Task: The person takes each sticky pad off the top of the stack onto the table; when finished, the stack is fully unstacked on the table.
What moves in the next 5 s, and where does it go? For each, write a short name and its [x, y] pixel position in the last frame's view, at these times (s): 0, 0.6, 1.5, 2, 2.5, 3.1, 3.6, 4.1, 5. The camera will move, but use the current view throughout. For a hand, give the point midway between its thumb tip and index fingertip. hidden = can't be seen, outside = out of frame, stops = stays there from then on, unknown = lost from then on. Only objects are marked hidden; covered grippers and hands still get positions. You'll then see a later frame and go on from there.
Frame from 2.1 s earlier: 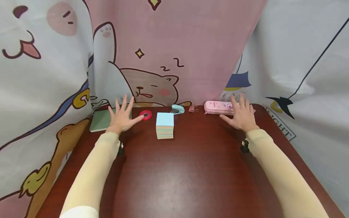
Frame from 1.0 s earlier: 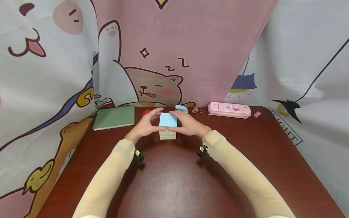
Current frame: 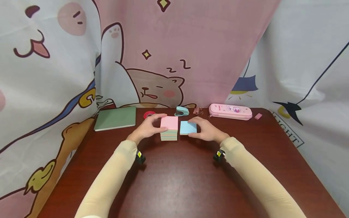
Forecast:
blue sticky pad: [188, 127] [186, 134] stops
pink sticky pad: [169, 123] [169, 123] [169, 123] [184, 123] [204, 130] [202, 133] stops
yellow sticky pad: hidden hidden hidden [169, 124] [169, 124] [169, 124] [169, 124] [169, 123] [198, 125]
right hand: [192, 128] [189, 135] [173, 123] [188, 123] [208, 130] [205, 134] [200, 129] [175, 123] [202, 127]

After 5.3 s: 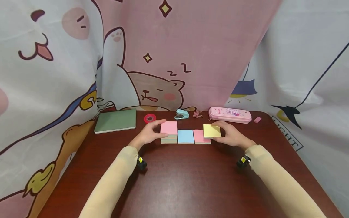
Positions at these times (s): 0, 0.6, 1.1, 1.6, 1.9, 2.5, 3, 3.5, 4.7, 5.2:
yellow sticky pad: [212, 131] [219, 135] [218, 135] [221, 134] stops
pink sticky pad: [169, 127] [169, 127] [169, 127] [169, 127] [169, 127] [169, 127] [184, 126] [223, 130] [235, 136] [236, 136]
right hand: [216, 132] [224, 136] [223, 137] [216, 131] [194, 127] [173, 128] [188, 128] [227, 130] [236, 133] [198, 127]

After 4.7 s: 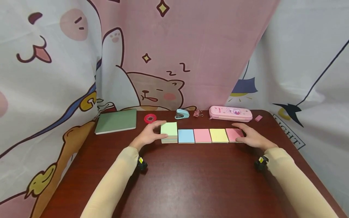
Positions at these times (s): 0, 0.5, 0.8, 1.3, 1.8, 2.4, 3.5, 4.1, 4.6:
green sticky pad: [169, 128] [169, 128] [169, 128] [171, 128] [182, 132] [172, 154] [170, 153] stops
right hand: [237, 132] [198, 127] [177, 126] [177, 129] [187, 133] [178, 154] [177, 155] [177, 155] [178, 137]

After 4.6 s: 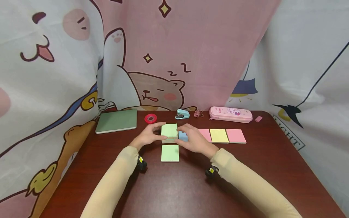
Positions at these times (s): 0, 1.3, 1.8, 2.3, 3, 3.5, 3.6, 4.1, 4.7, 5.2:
green sticky pad: [170, 130] [188, 142] [190, 154] stops
yellow sticky pad: hidden [170, 132] [170, 132] [170, 132] [170, 132] [170, 132] [170, 131] [187, 134] [206, 152] [207, 153]
right hand: [179, 136] [192, 144] [194, 155] [193, 156] [184, 136] [173, 133] [173, 133] [191, 136] [209, 155] [210, 156]

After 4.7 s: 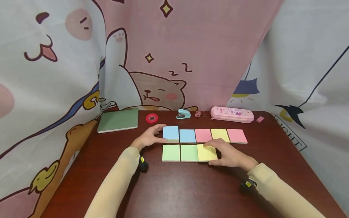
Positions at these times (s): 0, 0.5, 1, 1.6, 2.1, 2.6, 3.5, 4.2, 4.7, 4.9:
blue sticky pad: [171, 133] [171, 133] [171, 133] [171, 133] [170, 133] [173, 131] [222, 147] [226, 153] stops
right hand: [210, 155] [211, 156] [211, 155] [198, 142] [174, 133] [175, 134] [224, 150] [229, 156] stops

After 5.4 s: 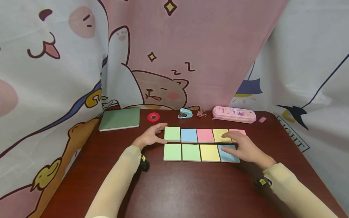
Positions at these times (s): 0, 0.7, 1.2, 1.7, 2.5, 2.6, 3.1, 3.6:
green sticky pad: [172, 133] [172, 133] [172, 134] [172, 133] [225, 137] [233, 139] [248, 152] [248, 153]
right hand: [226, 144] [182, 132] [175, 134] [174, 134] [228, 139] [235, 142] [251, 157] [251, 158]

